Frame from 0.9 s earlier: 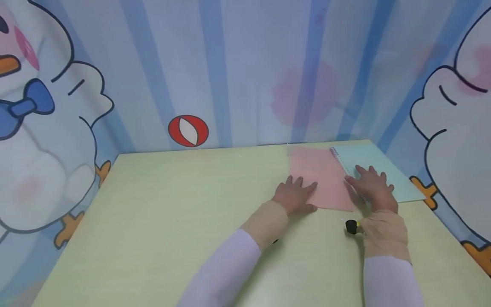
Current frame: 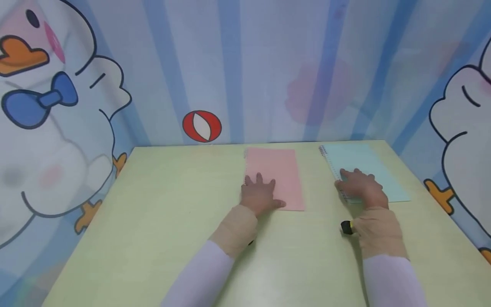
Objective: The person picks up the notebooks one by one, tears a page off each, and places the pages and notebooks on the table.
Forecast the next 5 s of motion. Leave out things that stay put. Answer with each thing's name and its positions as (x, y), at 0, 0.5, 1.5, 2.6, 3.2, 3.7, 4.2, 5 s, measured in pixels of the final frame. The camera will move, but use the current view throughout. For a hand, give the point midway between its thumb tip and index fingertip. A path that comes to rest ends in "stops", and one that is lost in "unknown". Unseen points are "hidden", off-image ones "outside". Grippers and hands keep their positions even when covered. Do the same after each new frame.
pink spiral notebook: (274, 177) (246, 177) (242, 175) (241, 175) (243, 180) (227, 176) (216, 177) (215, 180)
mint green spiral notebook: (363, 171) (342, 172) stops
left hand: (275, 188) (249, 187) (263, 173) (270, 187) (245, 148) (199, 137) (164, 157) (169, 180)
right hand: (332, 174) (309, 175) (277, 177) (263, 188) stops

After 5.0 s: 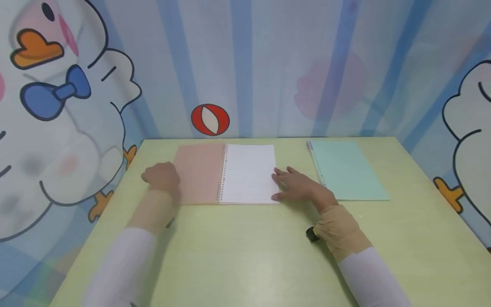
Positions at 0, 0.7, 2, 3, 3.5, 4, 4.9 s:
left hand: (177, 173) (240, 157) unknown
right hand: (271, 182) (263, 154) (264, 151) (266, 151) (266, 147) (264, 149) (276, 152)

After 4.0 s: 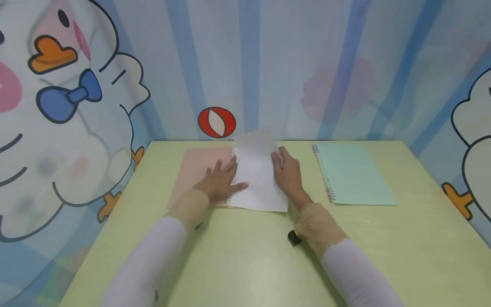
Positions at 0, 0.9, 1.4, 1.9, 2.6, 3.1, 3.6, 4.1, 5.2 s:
white lined notebook page: (258, 172) (263, 175) (271, 163) (264, 178) (266, 238) (262, 245) (265, 248) stops
right hand: (270, 153) (282, 156) (287, 146) (271, 163) (252, 202) (246, 214) (247, 178) (264, 167) (260, 177)

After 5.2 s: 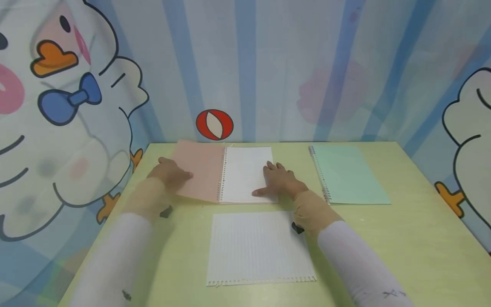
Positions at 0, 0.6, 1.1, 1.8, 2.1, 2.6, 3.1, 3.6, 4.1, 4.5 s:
pink spiral notebook: (223, 174) (227, 172) (244, 174) stops
left hand: (183, 167) (189, 141) (229, 139) (262, 157) (265, 167) (268, 177) (271, 175) (323, 179) (351, 192) (348, 195)

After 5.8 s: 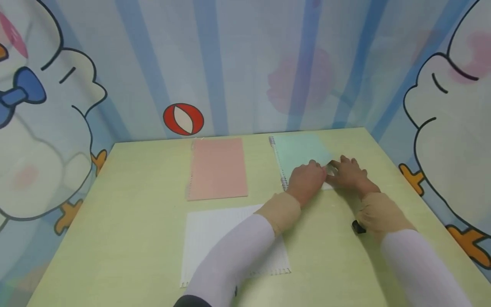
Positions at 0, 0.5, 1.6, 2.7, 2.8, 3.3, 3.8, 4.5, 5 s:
mint green spiral notebook: (305, 159) (305, 160) (279, 165) stops
white lined notebook page: (328, 184) (328, 184) (328, 184) (328, 184) (328, 184) (328, 184) (328, 184) (306, 161) (308, 160)
left hand: (314, 170) (300, 140) (241, 174) (262, 170) (271, 164) (282, 149) (282, 154) (282, 155) unknown

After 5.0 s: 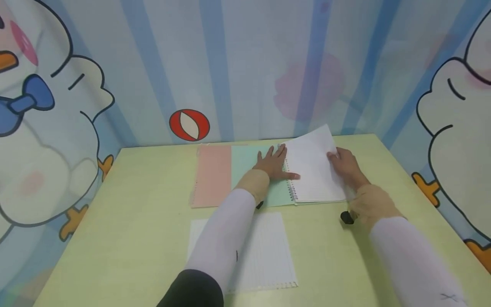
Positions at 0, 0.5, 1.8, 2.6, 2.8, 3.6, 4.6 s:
white lined notebook page: (316, 167) (316, 167) (316, 167) (315, 161) (315, 161) (321, 161) (331, 169)
right hand: (324, 150) (327, 150) (327, 152) (323, 147) (322, 149) (336, 156) (343, 157)

